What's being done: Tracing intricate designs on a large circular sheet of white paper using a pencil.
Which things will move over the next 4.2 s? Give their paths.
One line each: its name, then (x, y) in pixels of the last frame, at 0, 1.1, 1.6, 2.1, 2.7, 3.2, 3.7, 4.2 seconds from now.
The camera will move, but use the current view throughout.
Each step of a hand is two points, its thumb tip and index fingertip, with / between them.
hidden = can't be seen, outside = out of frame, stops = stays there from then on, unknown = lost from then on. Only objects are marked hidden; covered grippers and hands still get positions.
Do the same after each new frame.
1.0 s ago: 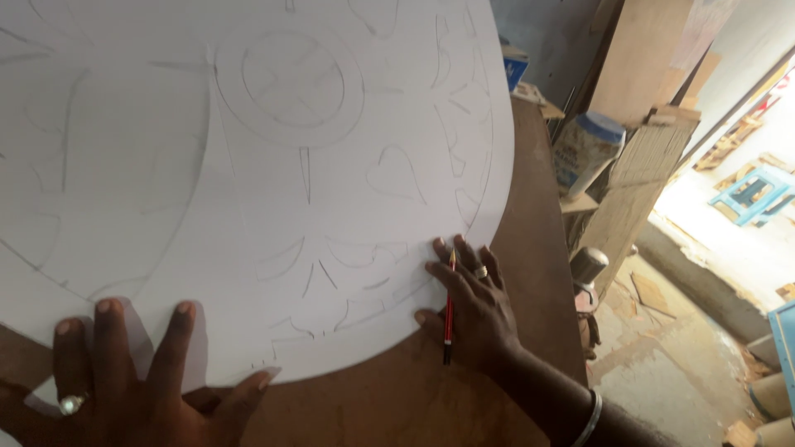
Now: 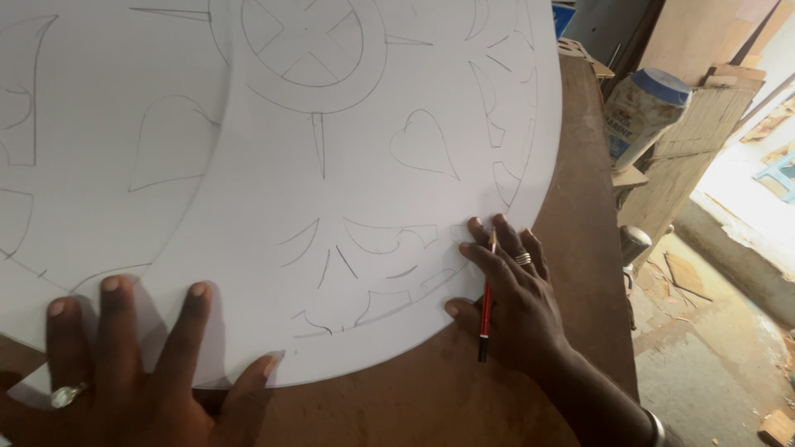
red pencil: (487, 300) (498, 309) (505, 281) (488, 356) (427, 361) (427, 362) (433, 367) (439, 371)
white paper template with drawn designs: (118, 168) (142, 146) (154, 138) (192, 158) (242, 189) stops
left hand: (263, 378)/(197, 302) (277, 358)/(209, 276) (301, 306)/(248, 215) (318, 296)/(264, 217) (314, 298)/(261, 215) stops
right hand: (451, 304)/(466, 246) (454, 316)/(478, 256) (464, 299)/(482, 228) (449, 334)/(450, 287) (393, 342)/(399, 344) (392, 340)/(395, 344) (394, 345)/(398, 349) (398, 346)/(403, 350)

